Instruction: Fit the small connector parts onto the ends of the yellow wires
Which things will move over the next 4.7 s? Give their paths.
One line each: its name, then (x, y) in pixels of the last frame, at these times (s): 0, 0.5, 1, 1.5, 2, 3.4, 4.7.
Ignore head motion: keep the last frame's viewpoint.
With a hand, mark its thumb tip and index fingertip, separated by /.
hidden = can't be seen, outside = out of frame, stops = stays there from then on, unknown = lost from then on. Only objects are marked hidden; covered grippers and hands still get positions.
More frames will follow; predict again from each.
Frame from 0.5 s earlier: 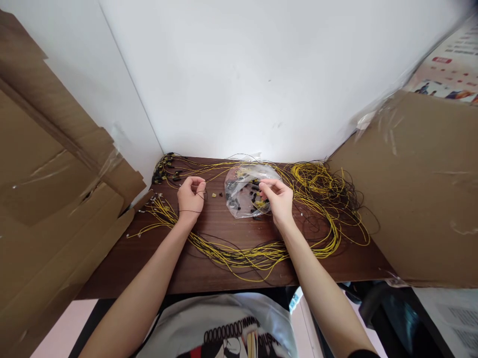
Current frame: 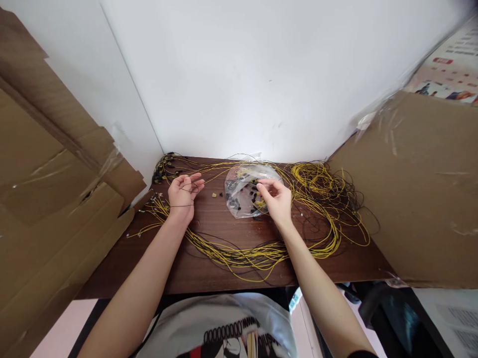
thin black wire: (187, 193) (181, 193) (180, 193) (179, 193) (176, 192) (201, 202) (222, 206)
small black connector sleeve: (257, 182) (255, 182) (255, 183) (255, 183) (255, 183) (242, 193) (237, 194)
left hand: (191, 174)/(188, 178) (183, 180)/(179, 182) (176, 174)/(175, 180) (178, 171)/(175, 181) (176, 172)/(174, 177) (215, 181)/(218, 184) (234, 198)/(236, 194)
right hand: (259, 185)/(258, 183) (258, 186)/(257, 184) (256, 187)/(256, 185) (256, 188)/(256, 185) (256, 187)/(256, 185) (245, 196)/(242, 193) (242, 197)/(240, 199)

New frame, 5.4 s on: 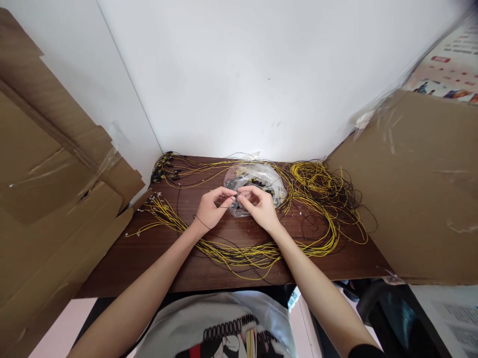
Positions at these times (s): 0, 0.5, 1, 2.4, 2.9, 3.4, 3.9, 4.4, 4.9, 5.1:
right hand: (240, 197)/(237, 192) (242, 195)/(240, 196) (240, 198)/(238, 201) stops

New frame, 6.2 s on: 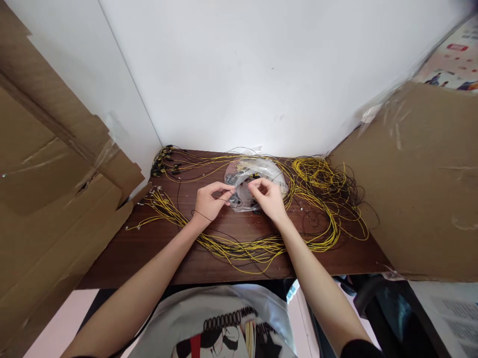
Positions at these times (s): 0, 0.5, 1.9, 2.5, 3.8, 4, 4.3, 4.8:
right hand: (250, 186)/(248, 188) (263, 192)/(256, 192) (242, 193)/(242, 189) (240, 194)/(239, 192) (254, 190)/(250, 189) (255, 192)/(249, 190) (265, 192)/(258, 191) (258, 189)/(255, 187)

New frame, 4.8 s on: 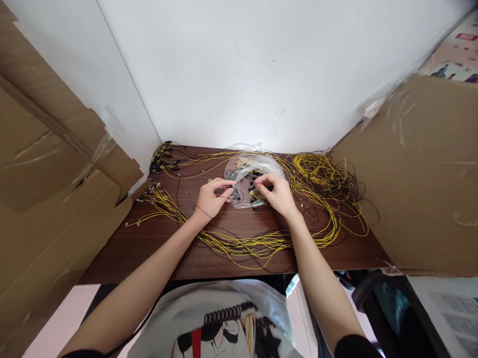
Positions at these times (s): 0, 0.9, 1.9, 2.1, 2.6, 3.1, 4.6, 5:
thin black wire: (219, 196) (221, 196) (222, 196) (222, 197) (220, 195) (224, 197) (220, 176) (212, 182)
small yellow and black connector: (255, 184) (240, 186) (239, 186) (238, 187) (235, 186) (238, 189) (266, 172) (285, 165)
left hand: (236, 191)/(238, 184) (238, 193)/(237, 187) (240, 194)/(236, 190) (240, 193)/(237, 191) (237, 190)/(233, 189) (238, 192)/(241, 186) (210, 185)/(220, 168) (204, 183)/(201, 181)
right hand: (258, 185)/(255, 184) (241, 190)/(244, 184) (240, 188)/(240, 187) (240, 190)/(239, 191) (237, 190)/(234, 188) (242, 190)/(237, 190) (269, 173)/(267, 168) (289, 163)/(284, 164)

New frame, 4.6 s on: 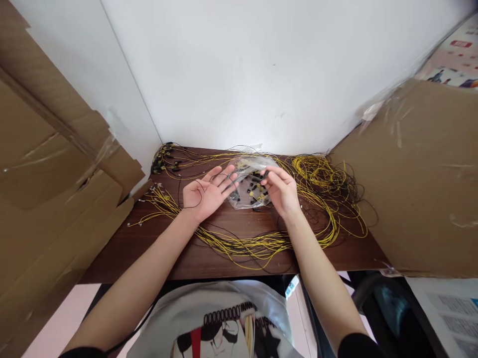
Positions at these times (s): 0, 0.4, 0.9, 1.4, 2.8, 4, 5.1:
thin black wire: (220, 177) (213, 183) (214, 187) (217, 191) (221, 192) stops
small yellow and black connector: (266, 173) (285, 166) (272, 172) (249, 181) (236, 186) stops
left hand: (211, 186)/(221, 169) (205, 184)/(202, 182) (217, 184)/(222, 177) (232, 184)/(233, 181) (237, 188)/(236, 184) (241, 192)/(237, 187) (241, 194)/(234, 192)
right hand: (269, 174)/(267, 169) (288, 165)/(283, 166) (274, 170)/(271, 168) (252, 184)/(251, 178) (248, 192)/(247, 190) (242, 188)/(242, 187) (242, 190)/(240, 189)

